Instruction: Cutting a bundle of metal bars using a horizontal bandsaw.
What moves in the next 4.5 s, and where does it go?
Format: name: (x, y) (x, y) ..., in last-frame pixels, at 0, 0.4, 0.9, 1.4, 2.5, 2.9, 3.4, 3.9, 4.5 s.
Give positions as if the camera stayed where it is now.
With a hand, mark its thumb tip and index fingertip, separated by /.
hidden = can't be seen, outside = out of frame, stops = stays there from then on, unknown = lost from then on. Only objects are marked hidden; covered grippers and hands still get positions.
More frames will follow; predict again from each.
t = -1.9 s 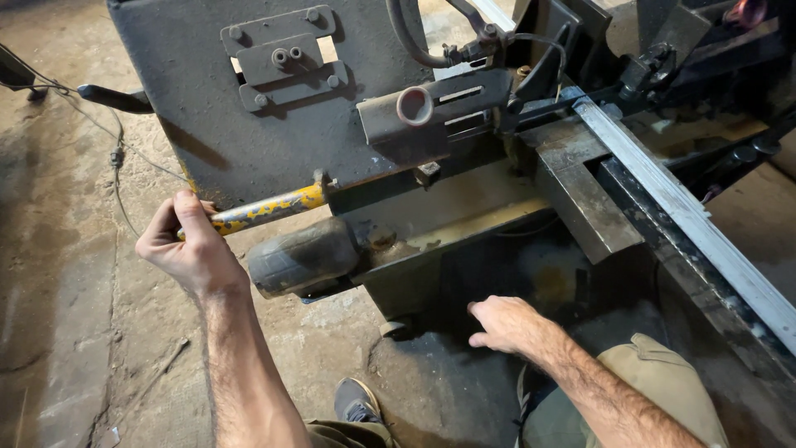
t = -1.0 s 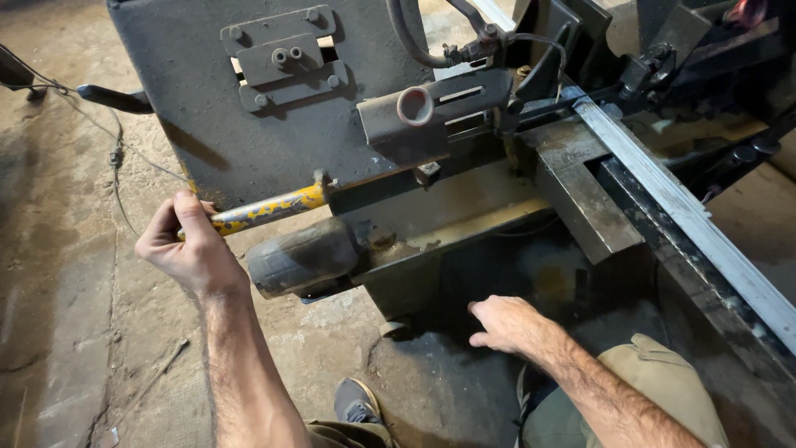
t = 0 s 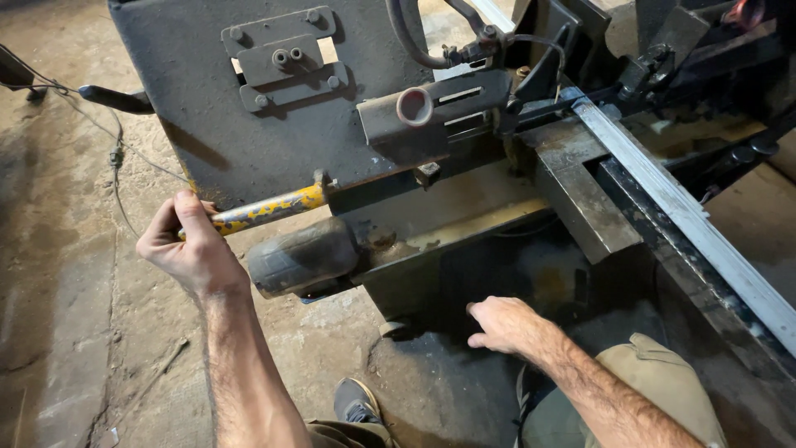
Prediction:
left hand: (181, 190)/(213, 210) (182, 191)/(214, 210) (181, 190)/(214, 218) (180, 191)/(214, 216) (183, 191)/(214, 215) (183, 192)/(214, 213) (184, 190)/(215, 213) (184, 190)/(216, 211) (197, 200)/(215, 211)

